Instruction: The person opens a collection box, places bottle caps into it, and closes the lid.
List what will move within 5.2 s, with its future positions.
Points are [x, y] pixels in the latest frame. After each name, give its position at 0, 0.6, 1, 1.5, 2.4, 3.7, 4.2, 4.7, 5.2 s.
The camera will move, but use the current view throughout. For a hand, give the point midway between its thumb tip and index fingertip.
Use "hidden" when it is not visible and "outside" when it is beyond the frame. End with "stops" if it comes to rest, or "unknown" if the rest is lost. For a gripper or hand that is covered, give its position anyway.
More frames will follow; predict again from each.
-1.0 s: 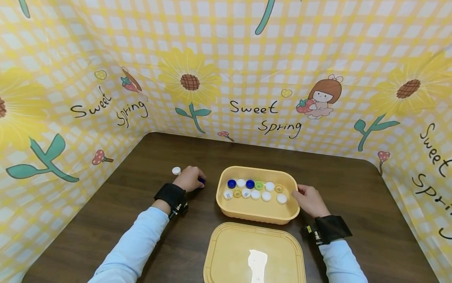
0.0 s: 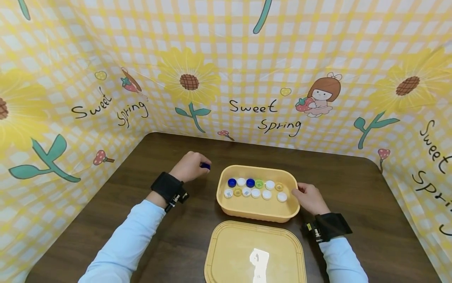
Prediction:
blue bottle cap: [206, 166] [241, 170] [264, 179] [278, 189] [286, 205] [286, 206] stops
left hand: [204, 167] [239, 173] [261, 183] [273, 193] [277, 209] [277, 207] [266, 186] [222, 166] [189, 169]

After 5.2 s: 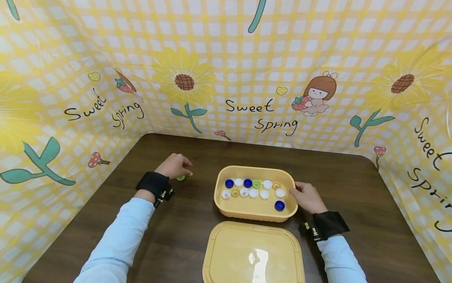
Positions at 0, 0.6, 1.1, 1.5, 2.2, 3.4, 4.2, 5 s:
green bottle cap: [181, 178] [182, 176] [184, 174] [186, 171] [225, 162] [267, 195] [272, 199] [275, 198]
left hand: [186, 169] [181, 176] [180, 176] [184, 172] [224, 165] [261, 200] [265, 204] [267, 202]

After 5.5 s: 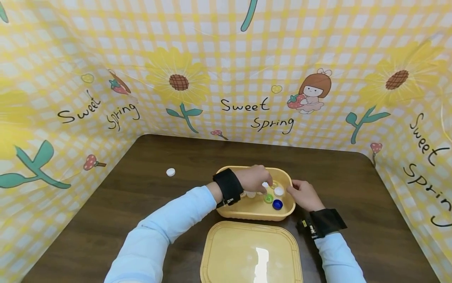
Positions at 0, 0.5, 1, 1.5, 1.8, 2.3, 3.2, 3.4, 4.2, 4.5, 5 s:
white bottle cap: [170, 172] [170, 172] [170, 172] [170, 172] [170, 172] [171, 171] [173, 169] [178, 165] [224, 162] [242, 167] [261, 180]
left hand: [261, 189] [231, 172] [199, 165] [175, 166] [169, 166] [169, 168] [170, 168] [176, 164] [222, 163] [240, 169] [257, 183]

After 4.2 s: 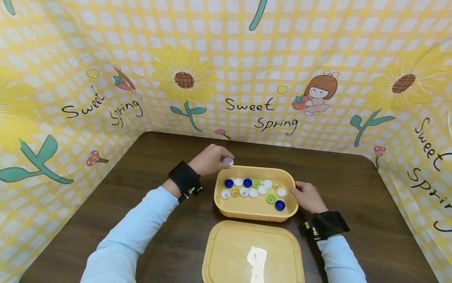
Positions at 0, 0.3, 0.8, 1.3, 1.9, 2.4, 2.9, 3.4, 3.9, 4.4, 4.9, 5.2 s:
white bottle cap: [228, 161] [246, 167] [264, 180] [264, 189] [264, 200] stops
left hand: [226, 163] [243, 169] [260, 183] [260, 194] [257, 203] [258, 205] [258, 203] [259, 201] [259, 186] [231, 170] [216, 176] [216, 177]

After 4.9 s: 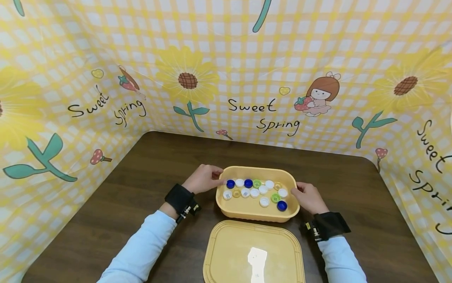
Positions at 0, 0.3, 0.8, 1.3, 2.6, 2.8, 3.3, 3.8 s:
yellow plastic box lid: [254, 256] [254, 256] [254, 256] [254, 256] [254, 256] [255, 256] [255, 257] [258, 235]
left hand: [218, 176] [218, 176] [217, 175] [218, 174] [202, 238] [203, 241] [203, 244] [201, 227]
right hand: [283, 187] [283, 187] [283, 188] [284, 188] [291, 256] [292, 258] [293, 262] [296, 244]

